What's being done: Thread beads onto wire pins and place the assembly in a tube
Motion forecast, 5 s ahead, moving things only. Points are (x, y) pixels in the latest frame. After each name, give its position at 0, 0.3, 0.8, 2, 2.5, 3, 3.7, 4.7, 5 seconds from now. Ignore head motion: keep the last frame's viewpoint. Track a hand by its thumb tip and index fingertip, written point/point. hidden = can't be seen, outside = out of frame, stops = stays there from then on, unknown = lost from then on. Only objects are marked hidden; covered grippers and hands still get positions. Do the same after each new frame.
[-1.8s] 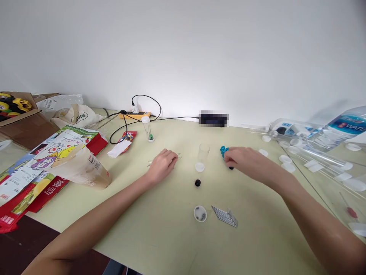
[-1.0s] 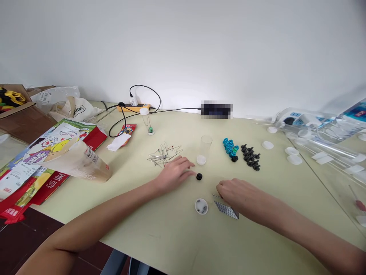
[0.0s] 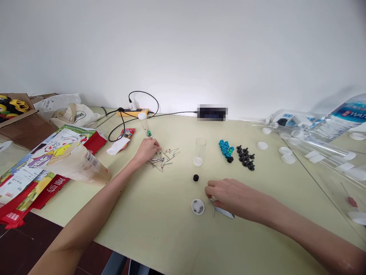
silver hex key: (214, 209) (213, 207) (212, 204) (209, 173) (211, 172) (208, 171) (223, 166) (198, 201) (198, 199)
white cap of small screws: (197, 206) (197, 206) (197, 206) (197, 206) (197, 206) (197, 206) (197, 206) (194, 200) (194, 199)
left hand: (160, 147)/(159, 148) (161, 148)/(162, 147) (161, 145)/(162, 147) (191, 163)/(200, 169) (193, 164)/(199, 168) (196, 169)/(202, 174) (205, 226)/(196, 199) (195, 204)/(195, 198) (195, 204)/(195, 198)
right hand: (220, 199)/(223, 206) (213, 200)/(213, 207) (221, 200)/(218, 206) (214, 176)/(214, 180) (214, 176)/(215, 177) (214, 173)/(214, 176) (227, 169)/(223, 169) (211, 202)/(205, 203) (211, 202)/(204, 203)

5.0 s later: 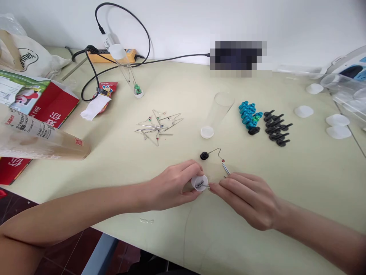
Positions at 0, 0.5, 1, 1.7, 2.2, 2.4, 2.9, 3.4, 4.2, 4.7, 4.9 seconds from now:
silver hex key: (206, 186) (206, 186) (207, 186) (206, 186) (222, 176) (235, 167) (235, 157) (209, 186) (207, 185) stops
left hand: (200, 190)/(202, 183) (203, 192)/(201, 185) (202, 192)/(200, 185) (202, 193)/(198, 183) (203, 178)/(199, 163) (198, 162)/(205, 153) (208, 159)/(212, 159) (189, 171)/(189, 165) (203, 190)/(204, 182) (202, 189)/(205, 181) (201, 189)/(207, 180)
right hand: (226, 191)/(215, 192) (225, 192)/(215, 193) (225, 190)/(217, 193) (222, 186)/(214, 188) (229, 174)/(227, 179) (238, 168)/(237, 172) (240, 162)/(239, 166) (225, 181)/(220, 185) (219, 185)/(215, 188) (222, 186)/(212, 188) (222, 187)/(213, 189)

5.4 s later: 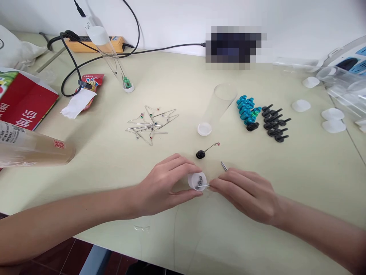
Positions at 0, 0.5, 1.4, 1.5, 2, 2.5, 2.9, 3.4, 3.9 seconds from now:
black round plastic base: (200, 154) (200, 154) (230, 154) (260, 153) (253, 165) hidden hidden hidden hidden
bent wire pin with red bead: (212, 146) (212, 146) (226, 126) (250, 106) (260, 93) hidden hidden hidden hidden
silver hex key: (205, 186) (236, 167) hidden hidden hidden hidden hidden hidden hidden
left hand: (201, 193)/(206, 176) (198, 179)/(198, 159) (258, 171)/(236, 159) unknown
right hand: (222, 185)/(215, 188) (242, 166)/(239, 172) unknown

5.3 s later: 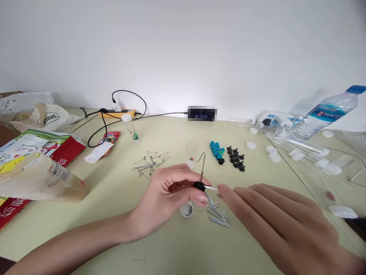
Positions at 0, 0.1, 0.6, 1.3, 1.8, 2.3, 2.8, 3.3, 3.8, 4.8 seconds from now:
black round plastic base: (200, 186) (200, 187) (195, 183) (196, 176) (196, 178) (197, 181) (191, 174) (190, 178) (191, 173) (190, 175)
bent wire pin with red bead: (202, 159) (205, 161) (209, 176) (203, 156) (197, 153) (203, 161) (191, 152) stops
silver hex key: (212, 188) (213, 188) (209, 185) (210, 180) (211, 180) (210, 183) (204, 172) stops
left hand: (208, 196)/(212, 188) (206, 195)/(214, 189) (204, 186)/(211, 195) (204, 180)/(207, 176) (206, 183)/(206, 179) (204, 186)/(207, 185) (198, 170)/(202, 175) (199, 171)/(203, 179) (200, 174)/(204, 179) (199, 171)/(202, 178)
right hand: (248, 215)/(222, 200) (245, 203)/(224, 196) (219, 189)/(216, 202) (238, 188)/(225, 188) (245, 198)/(225, 188) (227, 186)/(222, 197) (225, 184)/(212, 179) (230, 183)/(216, 180) (223, 183)/(211, 180) (230, 181)/(215, 181)

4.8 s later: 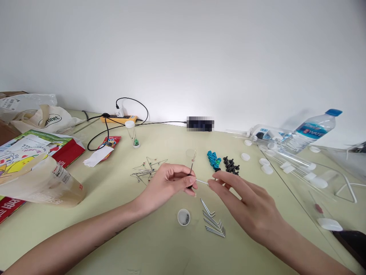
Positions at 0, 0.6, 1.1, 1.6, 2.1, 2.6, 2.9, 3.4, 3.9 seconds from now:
silver hex key: (203, 182) (207, 181) (208, 186) (204, 182) (203, 182) (204, 183) (206, 183) (208, 189) (203, 185)
left hand: (198, 178)/(201, 185) (200, 182)/(201, 182) (200, 183)/(203, 186) (200, 181)/(202, 185) (200, 183)/(202, 187) stops
right hand: (226, 189)/(213, 188) (216, 185)/(208, 183) (221, 188)/(210, 180) (220, 190)/(210, 185) (219, 191)/(209, 185) (222, 190)/(211, 188) (215, 186)/(206, 181) (218, 185)/(206, 177) (221, 189)/(210, 189)

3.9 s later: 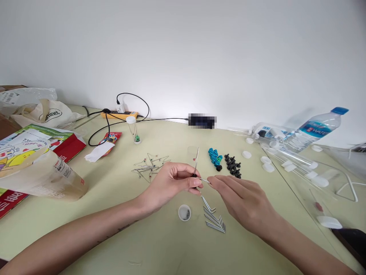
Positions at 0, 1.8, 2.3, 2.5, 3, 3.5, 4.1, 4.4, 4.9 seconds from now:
black round plastic base: (194, 177) (171, 153) (175, 181) (174, 179) (176, 187) (178, 188) (180, 190) (185, 191) (193, 182)
bent wire pin with red bead: (197, 157) (167, 131) (179, 170) (176, 167) (183, 175) (182, 176) (171, 183) (175, 183) (181, 176)
silver hex key: (205, 181) hidden hidden hidden (216, 135) (192, 155) (189, 166) stops
black plastic piece with stem: (238, 176) (238, 176) (238, 176) (238, 176) (238, 176) (238, 176) (238, 176) (237, 181) (203, 181)
left hand: (204, 181)/(205, 180) (174, 146)/(175, 148) (177, 180)/(174, 182) (176, 178)/(173, 181) (182, 189)/(181, 189) (184, 193)/(182, 189) (185, 194)/(185, 190) (189, 196)/(187, 191) (195, 186)/(192, 181)
right hand: (224, 186)/(212, 186) (227, 143)/(224, 148) (228, 152)/(224, 156) (227, 150)/(226, 154) (220, 135)/(218, 138) (203, 145)/(198, 146) (235, 160)/(243, 167) (236, 179)/(244, 187) (209, 182)/(206, 183)

